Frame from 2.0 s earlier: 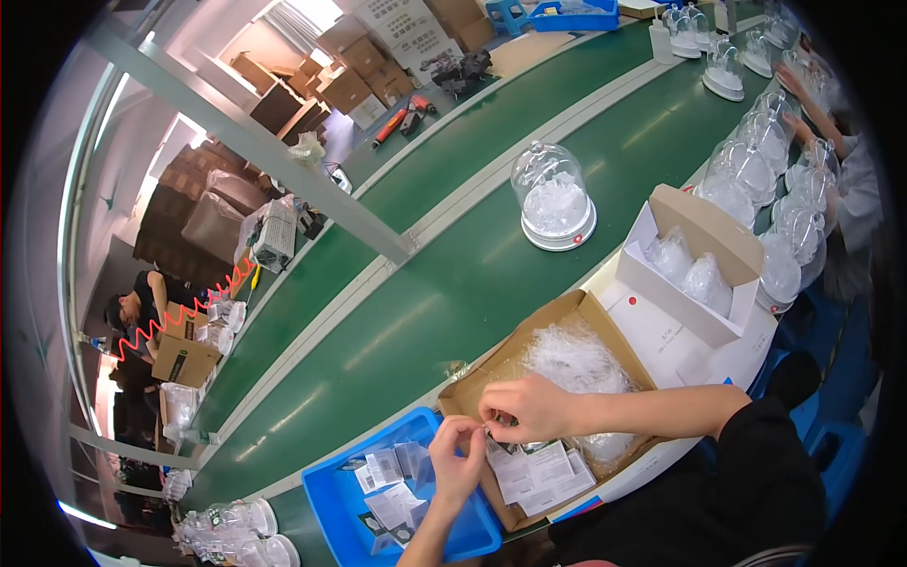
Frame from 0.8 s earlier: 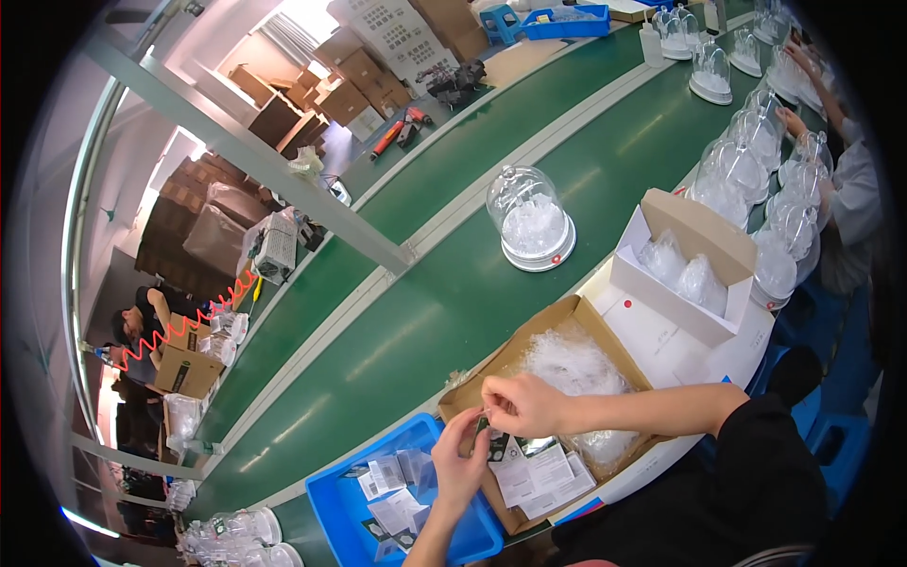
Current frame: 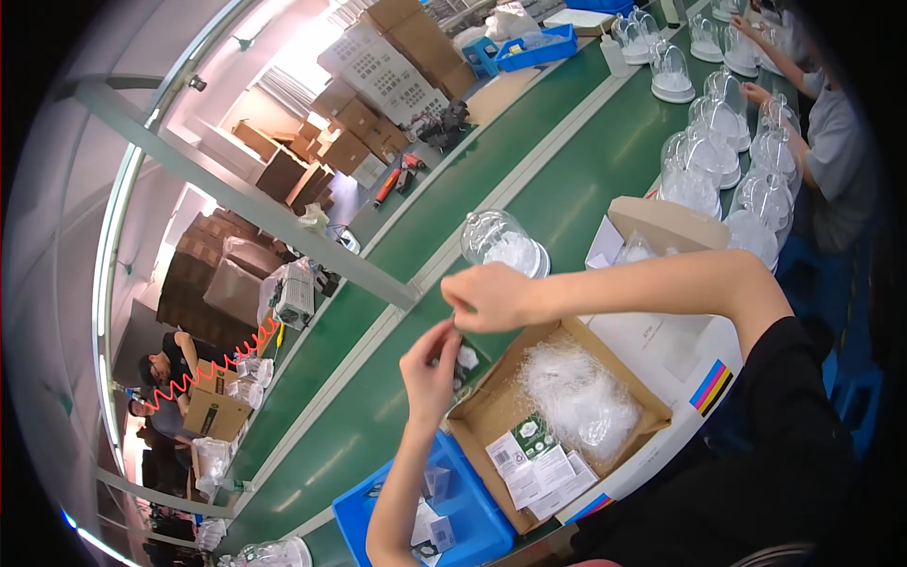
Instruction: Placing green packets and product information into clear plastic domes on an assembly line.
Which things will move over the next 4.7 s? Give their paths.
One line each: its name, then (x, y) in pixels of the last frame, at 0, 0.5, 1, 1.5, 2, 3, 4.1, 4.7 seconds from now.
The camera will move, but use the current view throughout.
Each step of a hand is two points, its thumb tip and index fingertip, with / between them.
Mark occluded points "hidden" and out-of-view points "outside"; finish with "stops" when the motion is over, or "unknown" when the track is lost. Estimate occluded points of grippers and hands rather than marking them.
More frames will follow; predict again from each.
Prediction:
clear plastic dome with white base: (505, 249) (505, 249) (505, 249) (505, 249) (505, 249) (467, 290) (397, 239) (350, 339)
green folded product tag: (469, 360) (473, 259) (460, 259) (458, 279) (447, 278) (424, 276) hidden (372, 232)
left hand: (455, 338)/(450, 322) (463, 235)/(461, 231) (448, 237)/(448, 235) (450, 251)/(448, 246) (462, 249)/(456, 240) (440, 266)/(433, 259) (368, 218)/(360, 224) (505, 429)/(502, 407)
right hand: (459, 319)/(468, 305) (479, 227)/(488, 222) (465, 229)/(473, 229) (460, 248)/(469, 243) (456, 246)/(467, 249) (471, 267)/(476, 268) (668, 410)/(666, 407) (670, 385)/(667, 389)

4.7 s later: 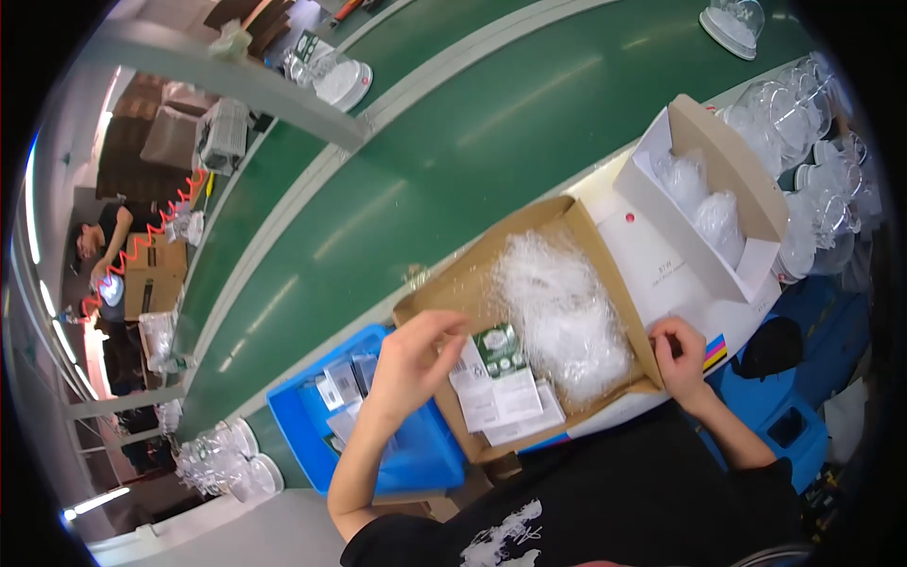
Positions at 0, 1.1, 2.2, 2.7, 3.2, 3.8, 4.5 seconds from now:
green folded product tag: hidden (472, 337) (441, 355) (429, 338) (409, 333) (414, 333) (417, 337)
thin clear plastic tag fastener: hidden hidden (478, 319) hidden hidden hidden (417, 297)
left hand: (464, 344)/(464, 314) (453, 358)/(453, 333) (423, 352)/(416, 330) (404, 344)/(408, 324) (393, 334)/(389, 336) (399, 336)/(404, 319) (413, 337)/(399, 310)
right hand: (660, 333)/(656, 336) (479, 313)/(467, 304) (459, 329)/(442, 323) (466, 314)/(449, 322) (458, 288)/(455, 285) (466, 295)/(457, 291) (432, 311)/(422, 303)

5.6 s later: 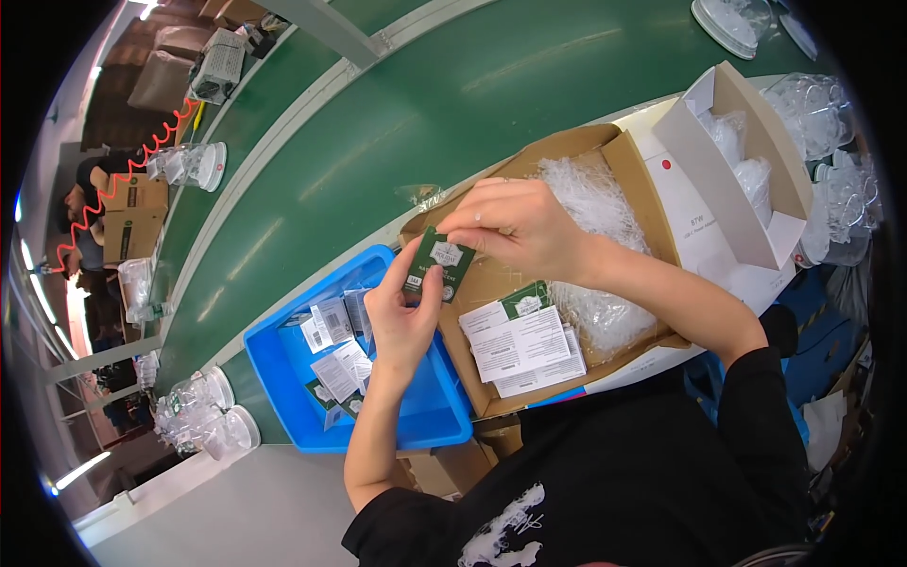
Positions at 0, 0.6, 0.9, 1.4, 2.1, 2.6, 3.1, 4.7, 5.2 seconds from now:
green folded product tag: (441, 264) (442, 265) (443, 267) (445, 267) (452, 277) (459, 304) (480, 303) (491, 295) (443, 264)
thin clear plastic tag fastener: (461, 224) (444, 234) (445, 239) (458, 226) (463, 233) (461, 258) (445, 269) (441, 262) (427, 254)
left hand: (436, 270)/(420, 236) (441, 271)/(425, 237) (441, 272)/(426, 238) (445, 270)/(429, 236) (453, 280)/(438, 246) (386, 280)/(430, 262) (437, 282)/(440, 275) (450, 283)/(449, 271) (414, 269)/(417, 257)
right hand: (456, 239)/(450, 228) (454, 242)/(446, 228) (454, 245)/(446, 231) (457, 238)/(452, 224) (461, 242)/(459, 236) (455, 263)/(450, 257) (455, 279)/(450, 272) (450, 266)/(435, 257) (448, 255)/(434, 254)

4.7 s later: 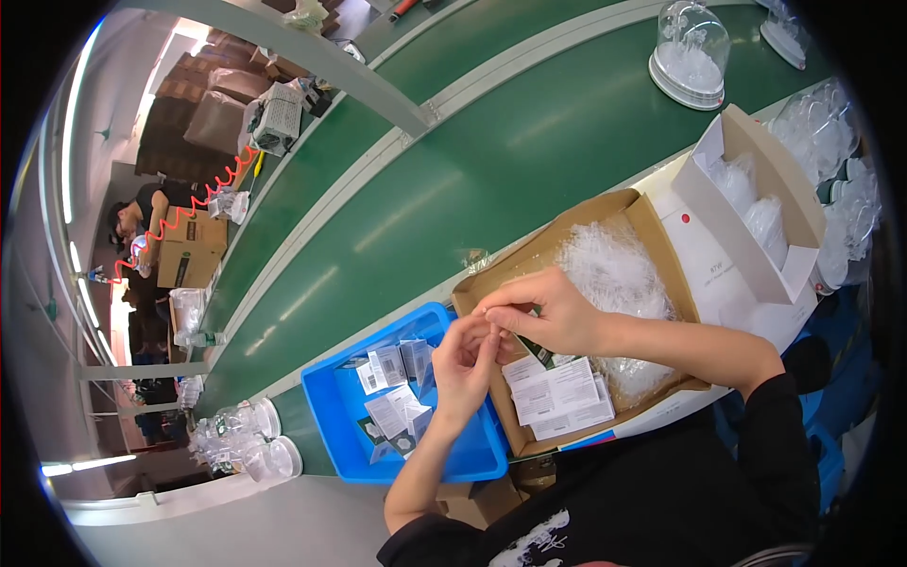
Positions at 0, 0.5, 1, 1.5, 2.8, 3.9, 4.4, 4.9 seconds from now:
green folded product tag: (527, 344) (487, 318) (491, 345) (500, 349) (510, 340) (504, 349) (477, 334) (462, 337)
left hand: (493, 334)/(492, 324) (462, 322)/(465, 311) (468, 328)/(468, 319) (461, 327)/(465, 317) (485, 337)/(468, 310) (476, 339)/(453, 319) (446, 327)/(426, 298) unknown
right hand: (492, 319)/(480, 312) (491, 310)/(479, 309) (488, 320)/(472, 315) (489, 320)/(476, 319) (492, 326)/(484, 324) (489, 340)/(483, 333) (474, 330)/(470, 324) (466, 325)/(464, 319)

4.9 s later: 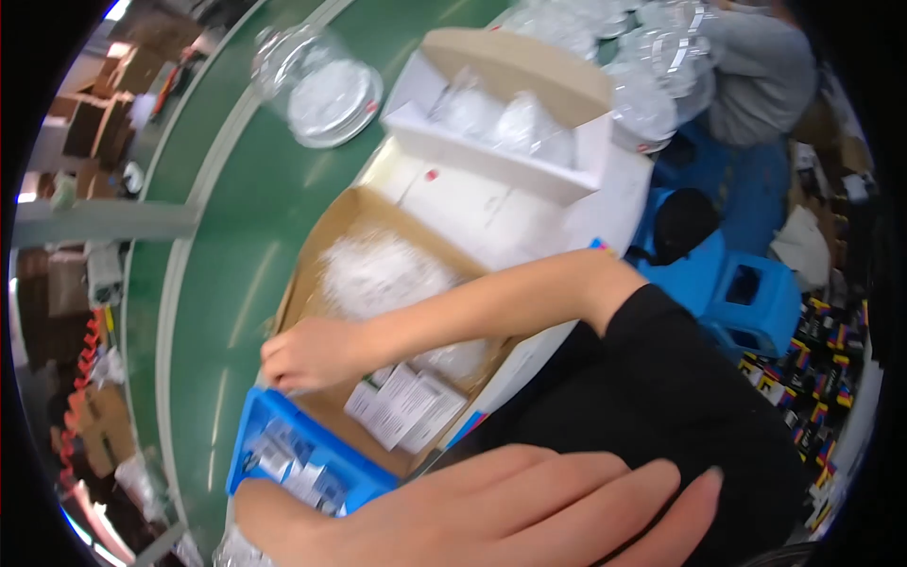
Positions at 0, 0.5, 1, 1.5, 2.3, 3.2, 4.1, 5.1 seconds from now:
green folded product tag: (295, 390) (306, 376) (298, 369) (301, 367) (304, 360) (308, 353) (308, 343) (313, 330)
left hand: outside/(634, 470) (733, 480)/(788, 368) (500, 182)/(516, 133) (544, 344)/(662, 230) unknown
right hand: (292, 378)/(290, 374) (284, 371)/(281, 368) (311, 375)/(293, 357) (300, 366)/(291, 355) (293, 349)/(292, 345) (297, 342)/(296, 338) (291, 329)/(286, 322) (267, 320)/(263, 322)

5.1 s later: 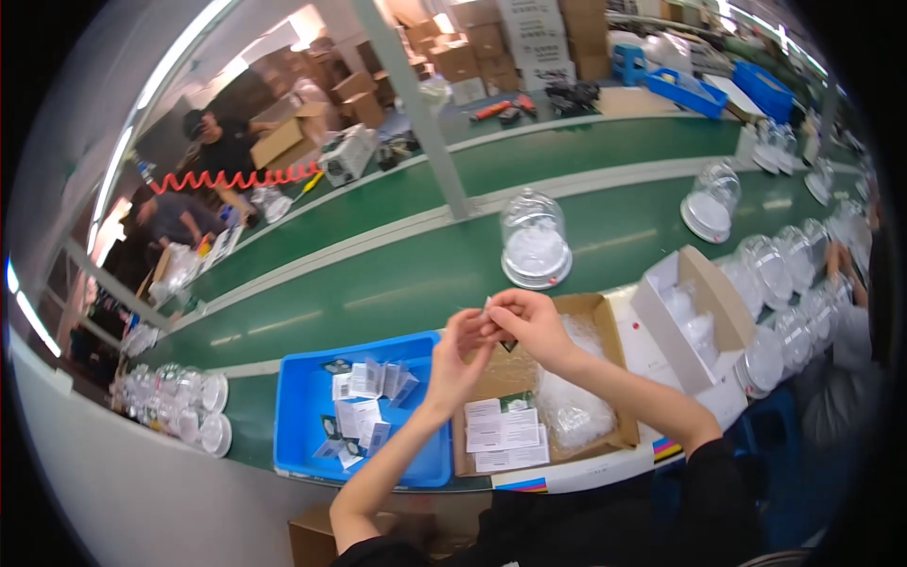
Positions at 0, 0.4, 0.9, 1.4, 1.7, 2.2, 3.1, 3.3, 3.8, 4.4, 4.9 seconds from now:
green folded product tag: (507, 340) (515, 274) (505, 214) (499, 216) (497, 222) (496, 221) (460, 254) (457, 256) (451, 257) (443, 231) hidden
left hand: (494, 342)/(479, 310) (515, 280)/(508, 250) (500, 207)/(501, 191) (500, 204)/(498, 195) (498, 206)/(492, 203) (499, 210)/(499, 199) (480, 220)/(477, 195) (476, 223)/(475, 194) (468, 225)/(467, 196) (456, 230)/(457, 214) (454, 233)/(455, 220)
right hand: (495, 308)/(488, 307) (525, 240)/(515, 243) (524, 191)/(525, 189) (516, 197)/(518, 198) (511, 206)/(514, 205) (502, 208)/(508, 208) (484, 217)/(487, 211) (480, 216)/(483, 211) (470, 216)/(473, 212) (458, 230)/(471, 231) (451, 229)/(461, 237)

